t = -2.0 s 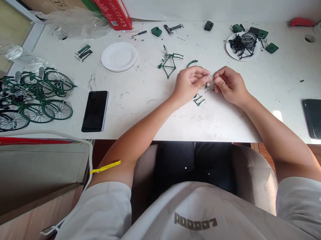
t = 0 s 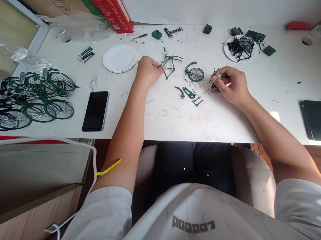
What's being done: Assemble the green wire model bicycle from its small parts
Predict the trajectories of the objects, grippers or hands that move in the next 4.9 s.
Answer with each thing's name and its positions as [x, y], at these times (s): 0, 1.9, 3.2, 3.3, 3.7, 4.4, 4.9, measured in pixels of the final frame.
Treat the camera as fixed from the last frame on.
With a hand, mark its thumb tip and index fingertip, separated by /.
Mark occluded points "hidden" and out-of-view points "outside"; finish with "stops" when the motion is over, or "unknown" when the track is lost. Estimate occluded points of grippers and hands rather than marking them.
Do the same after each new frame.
green model bicycle frame: [169, 64] [186, 46] [204, 58] [204, 58] [204, 59] [208, 65] [210, 67]
small black-handled screwdriver: [220, 77] [219, 77] [220, 77] [220, 78] [218, 80] [215, 84] [214, 87]
left hand: [175, 60]/[162, 65] [194, 60]/[189, 57] [207, 71]/[205, 69] [207, 72]/[205, 70] [207, 74]/[205, 71] [209, 80]/[206, 77] [212, 83]/[207, 80]
right hand: [213, 79]/[215, 79] [209, 84]/[213, 80] [210, 80]/[213, 79] [210, 81]/[212, 80] [207, 85]/[211, 82] [205, 89]/[208, 88] [204, 91]/[206, 90]

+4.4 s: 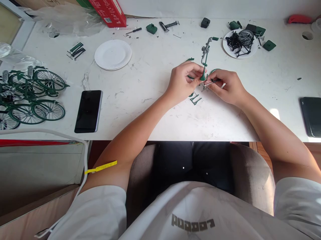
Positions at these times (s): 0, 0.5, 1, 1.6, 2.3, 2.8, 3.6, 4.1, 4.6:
green model bicycle frame: [206, 61] [207, 63] [208, 64] [208, 64] [208, 64] [201, 56] [201, 56] stops
small black-handled screwdriver: [213, 81] [212, 84] [212, 85] [212, 85] [211, 85] [210, 68] [211, 71] [213, 72] [212, 74]
left hand: [207, 77]/[204, 74] [210, 80]/[205, 77] [210, 82]/[205, 79] [210, 83]/[206, 77] [209, 80]/[205, 76] [204, 71]/[200, 69] [206, 72]/[200, 69] [207, 72]/[201, 72] [204, 72]/[200, 71]
right hand: [203, 86]/[206, 85] [201, 89]/[204, 87] [202, 90]/[201, 87] [203, 88]/[202, 87] [202, 90]/[203, 86] [217, 74]/[204, 68] [216, 75]/[204, 70] [214, 78]/[207, 71] [213, 77]/[205, 75]

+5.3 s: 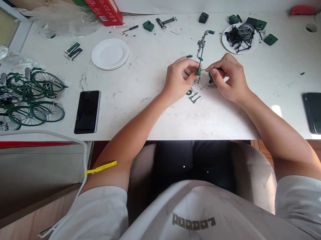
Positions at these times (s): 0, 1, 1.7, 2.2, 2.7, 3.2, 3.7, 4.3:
right hand: [212, 72]/[206, 71] [209, 74]/[205, 79] [210, 77]/[214, 75] [211, 75]/[211, 77] [211, 75]/[215, 78] [212, 77]/[215, 75] [214, 73]/[218, 78] [211, 75]/[215, 75]

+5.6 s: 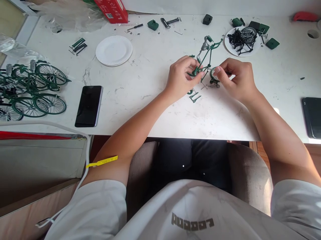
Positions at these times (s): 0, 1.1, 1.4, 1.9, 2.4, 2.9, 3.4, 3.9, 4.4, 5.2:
green model bicycle frame: [206, 59] [196, 58] [197, 59] [196, 61] [195, 60] [190, 53] [191, 61] [181, 87] stops
small black-handled screwdriver: [219, 71] [217, 63] [217, 64] [216, 63] [223, 59] [224, 59] [227, 60] [219, 87] [212, 94] [204, 100]
left hand: [207, 73]/[199, 70] [206, 71]/[202, 67] [208, 70]/[203, 66] [207, 69]/[203, 68] [198, 69]/[200, 66] [191, 65]/[194, 65] [190, 74]/[193, 72] [189, 98]/[184, 89] [187, 98]/[183, 91] [186, 98]/[184, 92]
right hand: [216, 69]/[217, 78] [220, 60]/[215, 71] [219, 60]/[216, 71] [217, 63]/[216, 66] [224, 57]/[220, 61] [224, 58]/[220, 63] [221, 60]/[220, 65] [215, 85]/[211, 84] [208, 93]/[204, 87] [201, 101]/[194, 97]

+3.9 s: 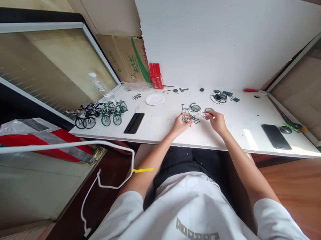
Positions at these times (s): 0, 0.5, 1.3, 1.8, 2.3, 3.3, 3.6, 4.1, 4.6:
small black-handled screwdriver: [207, 114] [204, 117] [200, 121] [200, 122] stops
right hand: [205, 112]/[203, 113] [201, 116]/[200, 115] [199, 121]/[195, 120] [199, 123]/[194, 121] [198, 122]/[195, 121] [196, 123]/[194, 121] stops

